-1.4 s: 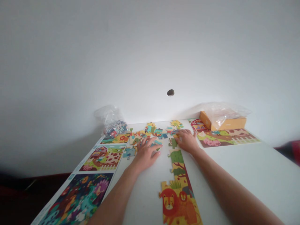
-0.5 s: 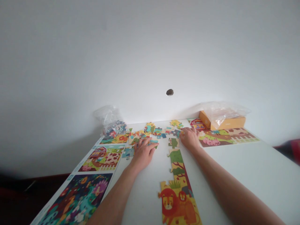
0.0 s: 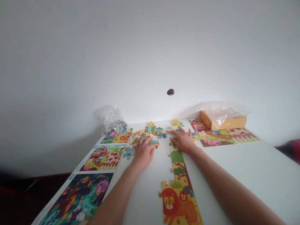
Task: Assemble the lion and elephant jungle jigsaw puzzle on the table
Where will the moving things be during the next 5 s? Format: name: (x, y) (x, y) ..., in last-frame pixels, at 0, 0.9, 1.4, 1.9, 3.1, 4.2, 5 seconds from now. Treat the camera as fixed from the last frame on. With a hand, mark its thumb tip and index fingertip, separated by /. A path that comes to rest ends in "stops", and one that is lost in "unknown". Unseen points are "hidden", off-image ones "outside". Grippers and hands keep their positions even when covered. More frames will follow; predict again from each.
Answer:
green foliage puzzle piece: (172, 142) (172, 142) (173, 142) (174, 142) (172, 142) (175, 139) (173, 136)
left hand: (153, 147)/(160, 143) (154, 149)/(161, 144) (174, 168)/(178, 156) (178, 174)/(181, 158) (179, 177)/(180, 159) (147, 148)/(148, 140) (152, 144)/(150, 139)
right hand: (173, 138)/(171, 130) (172, 138)/(170, 138) (173, 137)/(170, 134) (176, 137)/(172, 130) (170, 141)/(168, 136) (172, 144)/(170, 138) (173, 139)/(170, 138)

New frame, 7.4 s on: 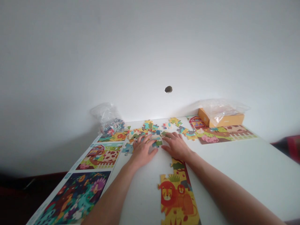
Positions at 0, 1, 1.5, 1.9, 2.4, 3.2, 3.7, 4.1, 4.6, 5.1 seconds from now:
teal and green puzzle piece: (157, 142) (157, 143) (157, 143) (157, 143) (158, 143) (159, 142) (162, 140) (163, 140) (163, 140) (165, 139)
left hand: (155, 149)/(157, 141) (154, 148)/(157, 141) (154, 147)/(157, 141) (150, 145)/(156, 141) (152, 146)/(157, 141) (144, 146)/(152, 137) (142, 144)/(146, 136) (140, 144)/(146, 137) (148, 145)/(151, 141) (143, 143)/(146, 138)
right hand: (163, 146)/(162, 138) (159, 152)/(154, 148) (174, 136)/(175, 127) (182, 135)/(177, 127) (169, 139)/(166, 134) (164, 146)/(162, 143) (169, 142)/(166, 140) (167, 144)/(164, 139) (168, 143)/(165, 139) (173, 139)/(167, 137)

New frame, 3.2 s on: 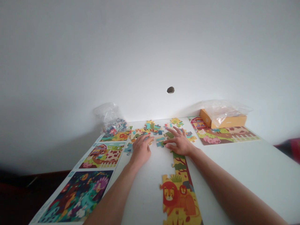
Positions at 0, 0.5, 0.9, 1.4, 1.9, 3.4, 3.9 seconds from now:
light blue puzzle piece: (129, 149) hidden hidden hidden hidden (141, 152) (143, 153)
blue and orange puzzle piece: hidden (148, 141) (150, 142) (152, 142) (152, 144) (159, 142) (159, 141)
teal and green puzzle piece: (161, 142) (164, 141) (164, 141) (165, 140) (167, 139) hidden hidden
left hand: (145, 146)/(153, 138) (143, 144)/(148, 137) (142, 144)/(148, 137) (150, 145)/(153, 141) (144, 143)/(147, 138) (131, 143)/(136, 136) (133, 144)/(140, 147)
right hand: (166, 147)/(164, 143) (171, 142)/(167, 141) (169, 145)/(166, 140) (170, 143)/(166, 140) (175, 140)/(168, 137) (165, 150)/(161, 144) (166, 148)/(163, 145)

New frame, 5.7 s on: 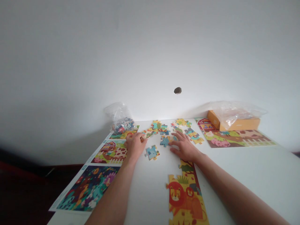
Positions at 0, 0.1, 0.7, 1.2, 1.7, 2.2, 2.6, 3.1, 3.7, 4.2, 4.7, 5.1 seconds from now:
orange spotted animal puzzle piece: hidden hidden hidden (139, 130) (166, 138) (172, 138) stops
yellow, orange and navy puzzle piece: hidden (144, 136) (144, 136) (144, 137) (144, 137) (144, 137) (145, 137) (148, 134) (154, 138) (159, 141) (160, 147) (164, 150)
right hand: (172, 149)/(169, 145) (172, 149)/(169, 144) (172, 143)/(171, 134) (172, 143)/(172, 136) (170, 147)/(166, 135) (172, 142)/(174, 139) (173, 143)/(174, 138) (174, 143)/(174, 137) (174, 147)/(173, 137) (175, 157)/(172, 135) (180, 161)/(175, 133) (176, 144)/(174, 135)

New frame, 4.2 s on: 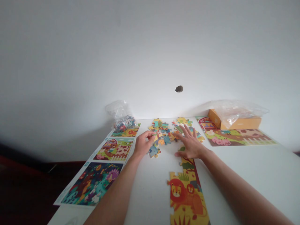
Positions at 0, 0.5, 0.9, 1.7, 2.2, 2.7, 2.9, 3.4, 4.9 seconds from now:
orange spotted animal puzzle piece: (173, 136) (173, 136) (173, 136) (171, 134) (166, 157) (164, 172) (157, 177) (161, 181) (160, 181)
light blue puzzle piece: (154, 151) (154, 151) (155, 148) (140, 146) stops
yellow, orange and navy puzzle piece: (160, 139) (161, 145) (165, 148) (162, 139) stops
left hand: (155, 136)/(156, 134) (158, 140)/(158, 141) (160, 152)/(163, 141) (164, 140)/(163, 131) (164, 154)/(168, 147) (164, 188)/(168, 163) (152, 187)/(159, 179) (155, 189)/(159, 168) (152, 189)/(160, 168)
right hand: (176, 155)/(173, 133) (181, 159)/(176, 132) (177, 142)/(175, 133) (176, 141)/(173, 134) (179, 164)/(173, 133) stops

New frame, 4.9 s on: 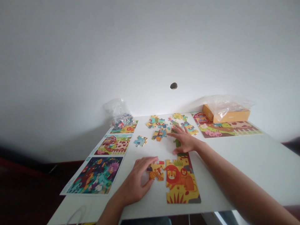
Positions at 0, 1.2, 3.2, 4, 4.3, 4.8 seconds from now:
clear plastic bag of puzzle pieces: (120, 115) (120, 115) hidden hidden (132, 112) (132, 112)
orange spotted animal puzzle piece: (157, 171) (154, 169) (150, 167) stops
left hand: (149, 178)/(157, 159) (148, 174)/(157, 166) unknown
right hand: (174, 155)/(167, 134) (174, 155)/(168, 134) (174, 154)/(168, 134) (173, 155)/(169, 134) (173, 155)/(169, 134) (173, 148)/(170, 131)

